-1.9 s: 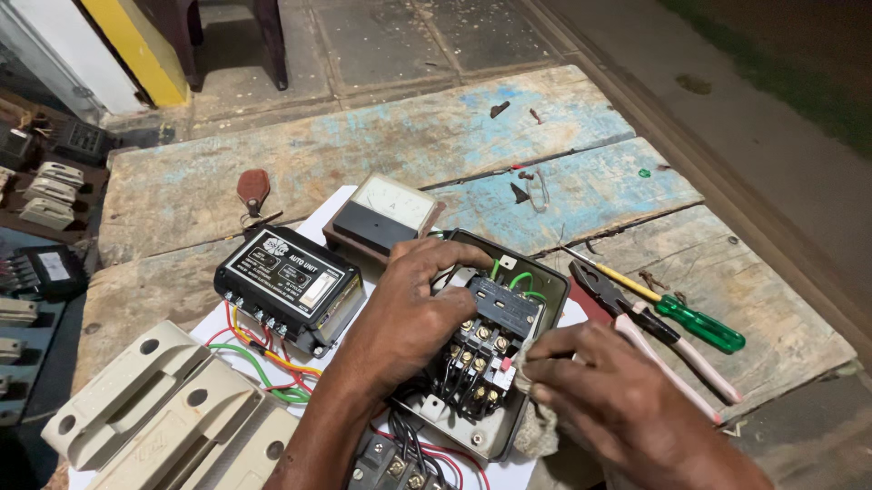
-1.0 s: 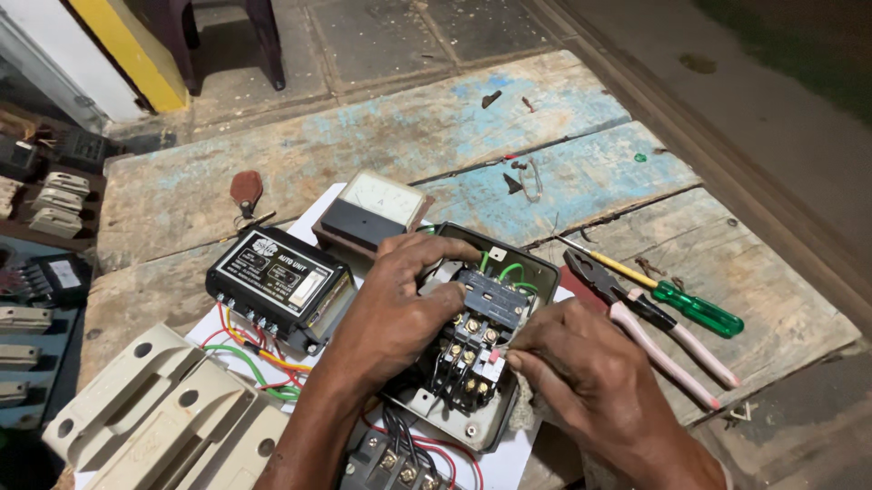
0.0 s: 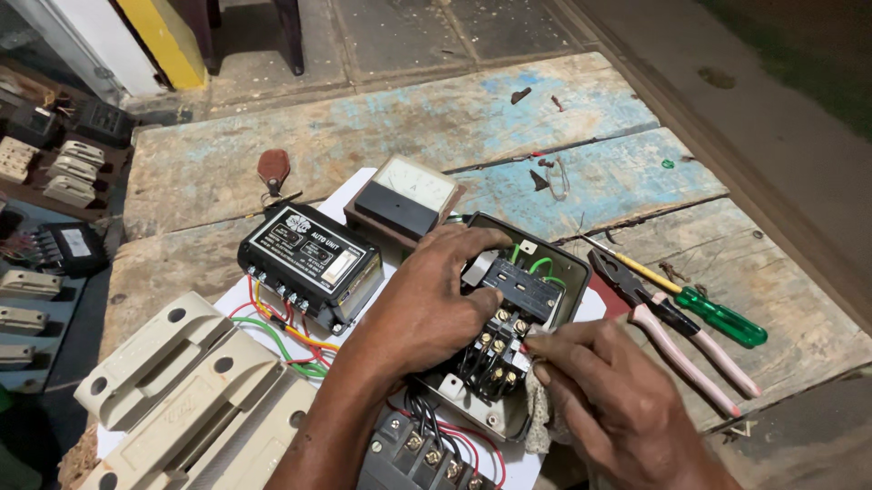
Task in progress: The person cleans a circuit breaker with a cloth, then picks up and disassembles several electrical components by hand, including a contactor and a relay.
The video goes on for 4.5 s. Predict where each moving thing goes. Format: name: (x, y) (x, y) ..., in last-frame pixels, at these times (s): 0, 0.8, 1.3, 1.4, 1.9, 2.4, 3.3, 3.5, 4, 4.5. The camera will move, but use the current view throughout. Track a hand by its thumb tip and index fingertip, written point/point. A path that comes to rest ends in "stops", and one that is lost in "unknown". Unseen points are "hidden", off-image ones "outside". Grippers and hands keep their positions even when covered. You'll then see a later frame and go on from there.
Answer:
grey cleaning cloth: (538, 415) (530, 348) (551, 359) (562, 353) (581, 366) (586, 339) (592, 306) (598, 341) (622, 366) (612, 342)
left hand: (498, 298)/(501, 241) (485, 269)/(489, 237) (495, 250)/(471, 230) (510, 242)/(479, 223) (500, 244)/(479, 232) (472, 275)/(476, 241) (494, 270)/(485, 227) (490, 275)/(477, 204) (499, 280)/(495, 223) (496, 290)/(502, 234)
right hand: (547, 379)/(537, 337) (525, 306)/(520, 271) (522, 294)/(520, 277) (550, 299)/(540, 273) (546, 266)/(538, 257) (533, 273)/(528, 250) (591, 264)/(576, 245) (514, 232)/(483, 185) (543, 259)/(521, 189) (588, 258)/(572, 220)

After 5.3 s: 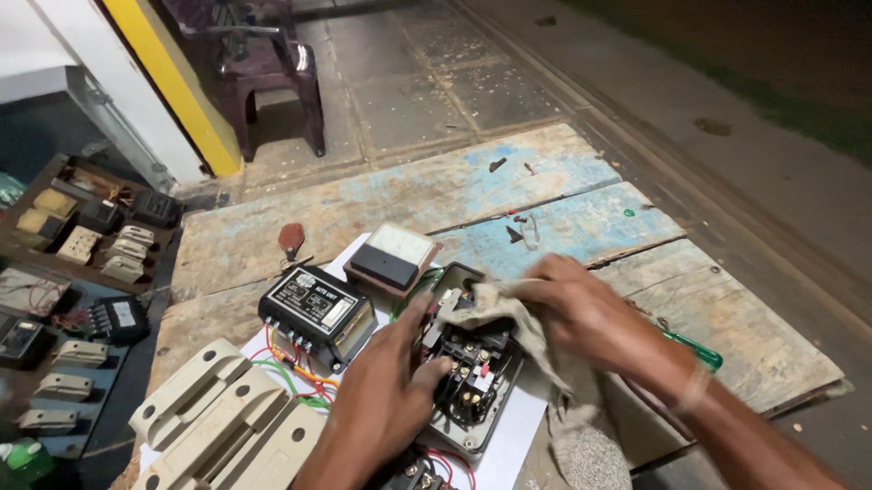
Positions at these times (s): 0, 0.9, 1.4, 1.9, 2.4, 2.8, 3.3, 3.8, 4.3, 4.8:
grey cleaning cloth: (565, 388) (461, 474) (436, 478) (461, 466) (499, 426) (519, 406) (503, 414) (559, 410) (491, 449) (499, 448)
white panel board with fuses, meter and starter: (375, 406) (375, 406) (356, 408) (357, 407) (352, 405) (349, 418) (336, 421) (345, 420) stops
left hand: (438, 368)/(420, 297) (255, 353)/(226, 328) (235, 363)/(229, 345) (228, 368)/(222, 356) (220, 397)/(190, 385) (230, 442)/(196, 444) (272, 406)/(270, 331) (277, 403)/(275, 329) (280, 418)/(281, 341) (285, 414)/(282, 353)
right hand: (550, 322)/(505, 295) (481, 485)/(481, 466) outside/(451, 468) (471, 480)/(476, 454) (522, 437)/(504, 399) (540, 415)/(516, 375) (532, 425)/(509, 393) (587, 409)/(557, 392) (539, 452)/(506, 434) (547, 454)/(514, 434)

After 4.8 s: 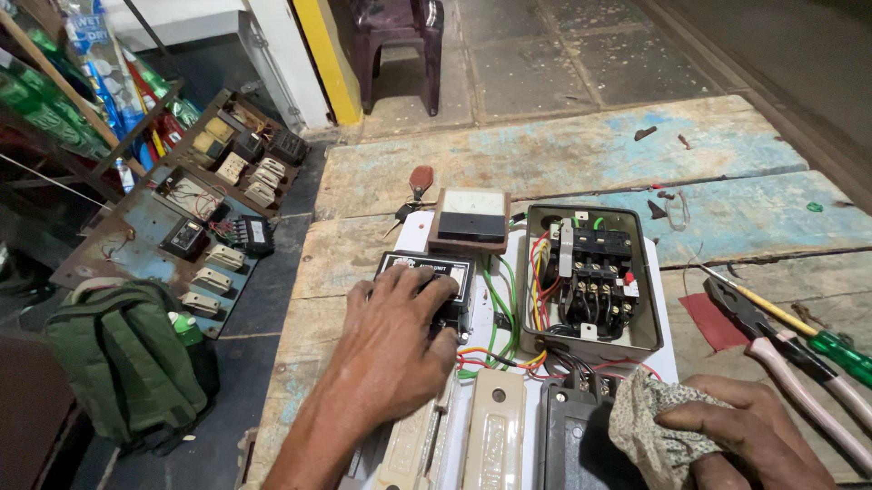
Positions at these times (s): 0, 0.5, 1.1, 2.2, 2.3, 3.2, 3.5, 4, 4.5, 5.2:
grey cleaning cloth: (651, 425) (644, 418) (635, 413) (773, 487) (777, 484) (724, 431) (720, 421) (702, 216) (673, 199) (673, 199)
white panel board with fuses, meter and starter: (504, 363) (504, 363) (504, 363) (504, 363) (504, 363) (504, 363) (504, 363) (504, 363) (492, 353) (481, 368)
keys with brown fob: (420, 185) (420, 185) (420, 185) (420, 185) (420, 185) (420, 185) (420, 185) (420, 185) (420, 185) (390, 218)
left hand: (446, 340)/(443, 282) (446, 332)/(441, 258) (452, 329)/(447, 265) (548, 472)/(544, 450) outside/(607, 481) (709, 417)/(732, 372) (715, 425)/(709, 348) (529, 379)/(516, 314) (403, 421)/(364, 362) (452, 368)/(441, 347)
right hand: (711, 443)/(676, 413) (698, 432)/(665, 399) (687, 434)/(658, 401) outside/(581, 480) outside/(596, 475) (773, 403)/(747, 366) (752, 389)/(720, 361) (744, 172)/(762, 162) (611, 288)/(632, 255) (392, 228)/(395, 216)

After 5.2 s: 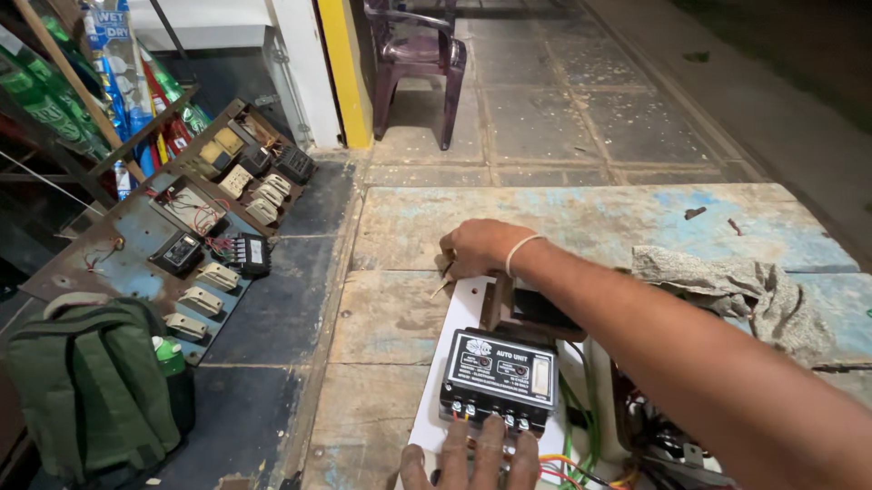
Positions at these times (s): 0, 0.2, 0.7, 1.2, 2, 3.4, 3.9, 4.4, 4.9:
white panel board with fuses, meter and starter: (579, 470) (575, 464) (574, 447) (567, 463) (596, 449) (509, 335) stops
keys with brown fob: (447, 265) (458, 243) (607, 219) (647, 236) (647, 236) hidden hidden hidden hidden
left hand: (529, 456)/(521, 432) (525, 448)/(515, 429) (497, 439)/(492, 409) (426, 468)/(419, 408) outside/(448, 427) (410, 450)/(397, 414) outside outside outside
right hand: (455, 280)/(456, 265) (456, 244)/(468, 238) (612, 210)/(622, 209) (798, 392)/(774, 382) (745, 420)/(737, 408) (572, 369)/(565, 335) outside outside outside

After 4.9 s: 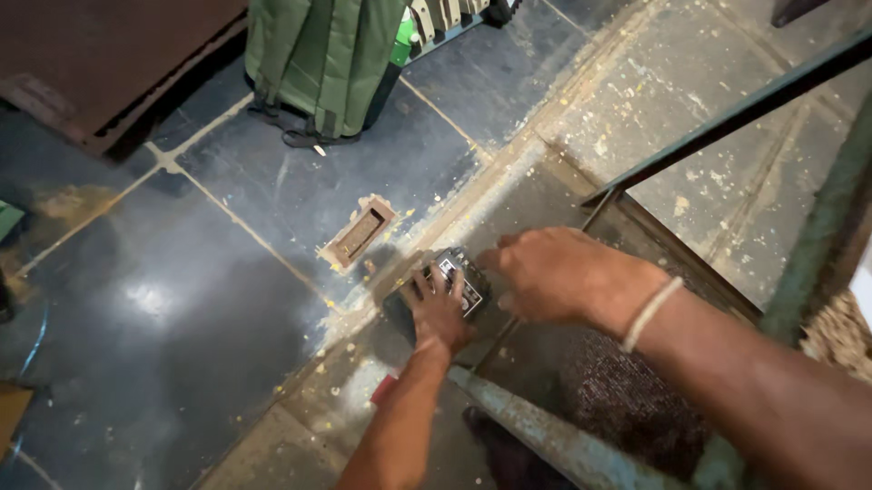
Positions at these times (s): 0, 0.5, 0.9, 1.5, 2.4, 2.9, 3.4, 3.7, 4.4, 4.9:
small black relay with white label: (456, 287) (462, 293) (398, 341) (383, 366) (393, 377) stops
blue-grey cover with yellow sticker: hidden (466, 294) (466, 294) (466, 294) (479, 281) (478, 233) (554, 234) (561, 244) (565, 210) (587, 210)
black contactor base with coil and terminals: hidden hidden hidden hidden hidden (456, 319) (456, 319) (456, 319) (464, 294) (469, 291)
left hand: (476, 333)/(456, 270) (483, 335)/(467, 265) (423, 376)/(381, 314) (407, 405)/(371, 341) (475, 349)/(457, 284) (485, 300)/(416, 233) (571, 318)/(454, 227) (450, 334)/(432, 324) (469, 380)/(455, 365) (432, 361)/(428, 357)
right hand: (514, 303)/(499, 271) (522, 322)/(499, 275) (538, 313)/(503, 262) (546, 306)/(522, 275) (550, 289)/(526, 238) (552, 258)/(552, 181) (536, 239)/(577, 157) (543, 248)/(568, 155) (562, 288)/(547, 182) (559, 294)/(543, 191)

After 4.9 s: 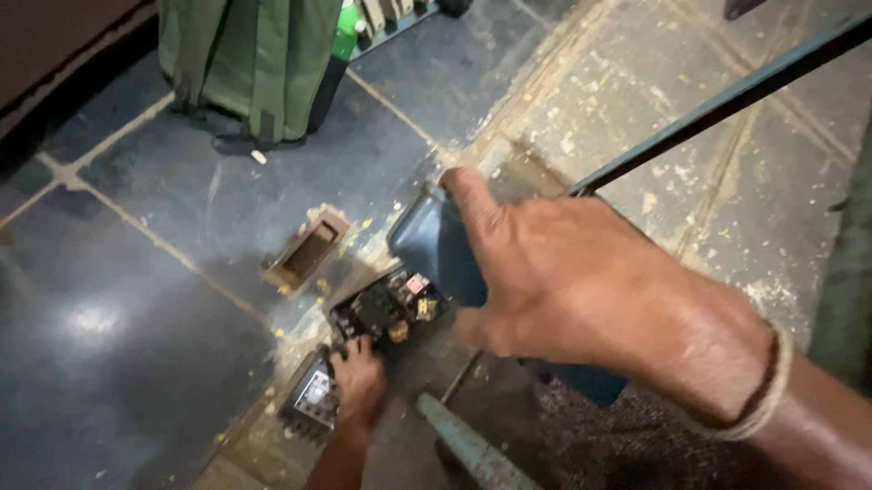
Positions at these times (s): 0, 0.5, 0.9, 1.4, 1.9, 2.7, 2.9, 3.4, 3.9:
blue-grey cover with yellow sticker: (456, 265) (462, 257) (469, 260) (447, 259) (432, 251) (716, 265) hidden hidden outside
black contactor base with coil and terminals: (388, 310) (381, 298) (386, 302) (379, 295) (376, 291) hidden hidden hidden hidden
left hand: (379, 362)/(376, 358) (353, 337)/(325, 316) (345, 339)/(337, 334) (348, 340)/(339, 336) (341, 328)/(334, 304) (334, 368)/(349, 305) (398, 399)/(415, 319) outside/(641, 424) outside/(706, 486)
right hand: (481, 321)/(470, 197) (499, 304)/(499, 216) (507, 316)/(496, 210) (493, 315)/(483, 213) (462, 311)/(457, 199) (632, 327)/(724, 178) unknown

